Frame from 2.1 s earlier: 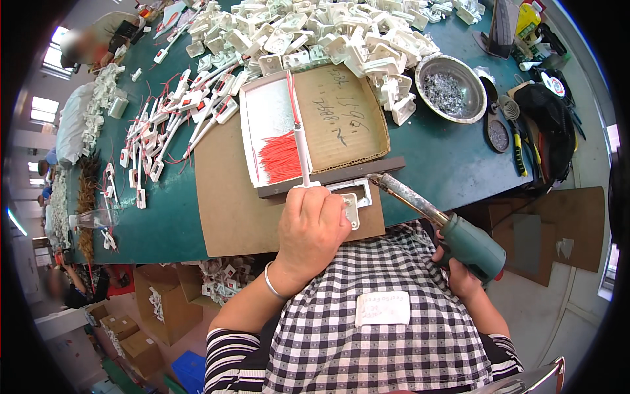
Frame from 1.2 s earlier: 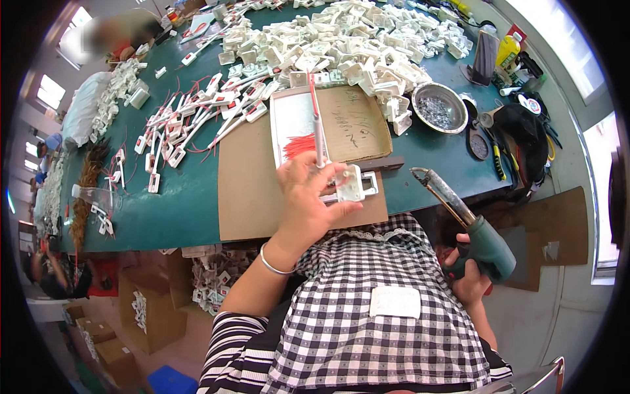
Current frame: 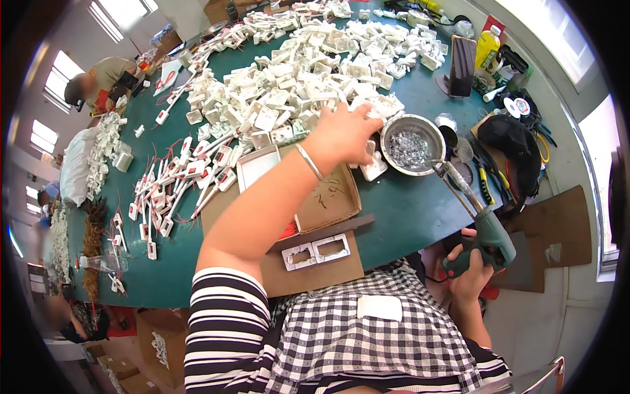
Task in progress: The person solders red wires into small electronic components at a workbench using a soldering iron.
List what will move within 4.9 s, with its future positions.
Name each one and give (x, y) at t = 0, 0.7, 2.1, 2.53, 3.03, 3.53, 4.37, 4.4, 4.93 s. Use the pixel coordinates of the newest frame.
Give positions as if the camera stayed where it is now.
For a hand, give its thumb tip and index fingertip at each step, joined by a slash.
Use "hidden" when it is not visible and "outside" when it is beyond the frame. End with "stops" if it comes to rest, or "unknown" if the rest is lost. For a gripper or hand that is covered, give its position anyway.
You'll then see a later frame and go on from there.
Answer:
green soldering gun: (487, 225) (483, 211) (496, 209) (475, 208) (469, 218) (454, 221) (451, 220) (451, 220) (443, 210)
handful of white plug bases: (352, 120) (307, 171) (306, 182) stops
white square plug base: hidden hidden (281, 115) (264, 208) (294, 265) (312, 274) (331, 266) (334, 265) (340, 262)
left hand: (365, 161)/(378, 123) (273, 140)/(271, 132) (279, 124)/(275, 116) (264, 210)/(261, 186) (276, 252)/(303, 238) (313, 284)/(302, 246) (332, 280)/(330, 245) (334, 280)/(335, 246) (342, 279)/(340, 244)
right hand: (473, 249)/(476, 229) (472, 233)/(475, 213) (486, 232)/(486, 212) (467, 234)/(466, 209) (459, 247)/(456, 222) (445, 248)/(443, 221) (444, 250)/(437, 226) (444, 250)/(437, 227) (436, 237)/(433, 214)

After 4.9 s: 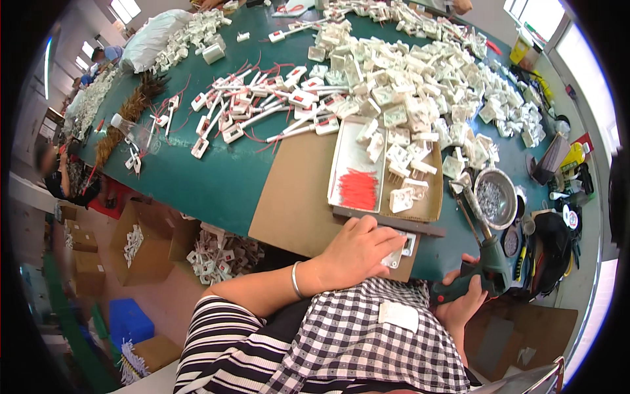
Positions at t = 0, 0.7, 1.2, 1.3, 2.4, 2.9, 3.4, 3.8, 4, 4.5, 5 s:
green soldering gun: (490, 256) (494, 258) (488, 261) (491, 265) (492, 266) (484, 267) (480, 268) (480, 269) (478, 269) (464, 290) (433, 297)
white stem switch with red leads: (293, 110) (317, 101) (265, 153) (284, 169) (377, 210) (376, 220) stops
left hand: (385, 270)/(404, 238) (313, 107)/(308, 105) (260, 137)/(254, 134) (278, 151)/(273, 138) (378, 211)/(382, 198) (354, 259)/(368, 256) (348, 250)/(355, 248) (358, 249)/(368, 244) (362, 252)/(363, 247) (360, 241)/(359, 237) (362, 240)/(360, 239)
right hand: (476, 275)/(479, 256) (480, 276)/(483, 259) (472, 282)/(475, 263) (473, 285)/(477, 265) (473, 288)/(478, 266) (468, 288)/(471, 268) (464, 288)/(468, 268) (464, 289)/(465, 269) (463, 288)/(463, 269) (444, 308)/(449, 282) (422, 316)/(421, 303)

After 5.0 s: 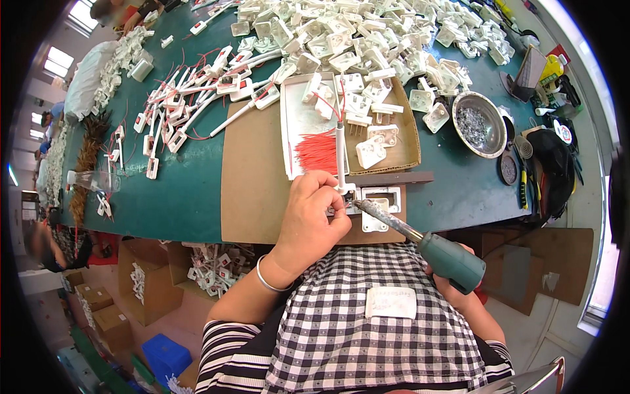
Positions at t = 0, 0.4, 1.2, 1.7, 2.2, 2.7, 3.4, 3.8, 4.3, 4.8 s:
green soldering gun: (437, 252) (433, 251) (457, 241) (472, 231) (465, 235) (452, 247) (440, 255) (434, 254) (440, 258) (450, 253)
short red wire: hidden hidden hidden (323, 133) (327, 143) (342, 209) (348, 209) (348, 209) (345, 213) (342, 216)
left hand: (338, 211)/(334, 211) (338, 211)/(334, 209) (337, 210)/(334, 208) (317, 137)/(316, 134) (318, 142)/(316, 139) (330, 214)/(329, 213) (336, 222)/(333, 221) (336, 222)/(334, 221) unknown
right hand: (430, 275)/(426, 262) (428, 274)/(425, 260) (443, 265)/(439, 239) (457, 260)/(454, 230) (451, 263)/(450, 233) (439, 265)/(434, 252) (427, 273)/(427, 257) (426, 273)/(425, 257) (425, 273)/(431, 253) (431, 268)/(434, 253)

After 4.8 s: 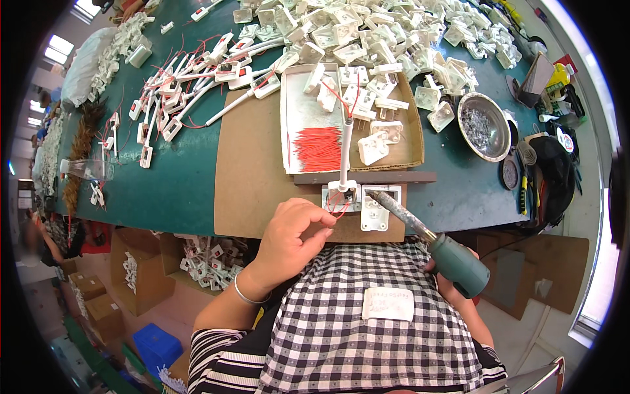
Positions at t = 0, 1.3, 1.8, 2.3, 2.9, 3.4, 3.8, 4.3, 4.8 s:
green soldering gun: (447, 254) (448, 265) (444, 266) (449, 268) (456, 267) (458, 263) (464, 259) (462, 260) (449, 265)
short red wire: (341, 213) hidden hidden hidden hidden hidden (358, 210) (358, 210) hidden
left hand: (329, 230)/(329, 223) (366, 209)/(364, 213) (367, 210)/(364, 213) (367, 211)/(363, 211) (367, 211)/(363, 211) (367, 213)/(364, 210) (312, 228)/(326, 223) (351, 215)/(353, 212) (353, 219)/(358, 212)
right hand: (428, 269)/(431, 253) (440, 286)/(448, 265) (440, 286)/(445, 270) (438, 289)/(447, 266) (442, 285)/(446, 267) (440, 282)/(442, 266) (446, 276)/(446, 263) (446, 274)/(444, 269) (439, 282)/(439, 266)

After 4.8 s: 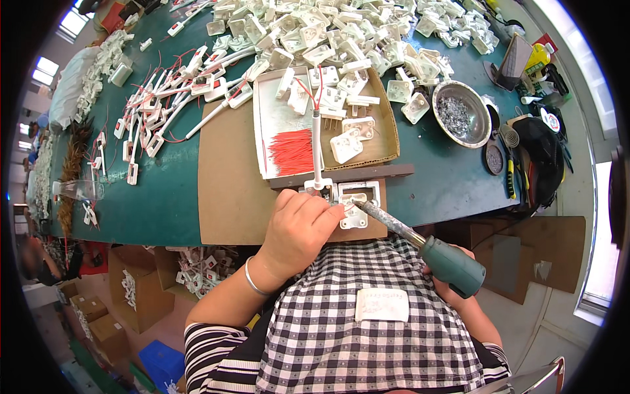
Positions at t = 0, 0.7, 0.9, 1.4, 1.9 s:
green soldering gun: (439, 256) (428, 251) (427, 250) (424, 251) (434, 253)

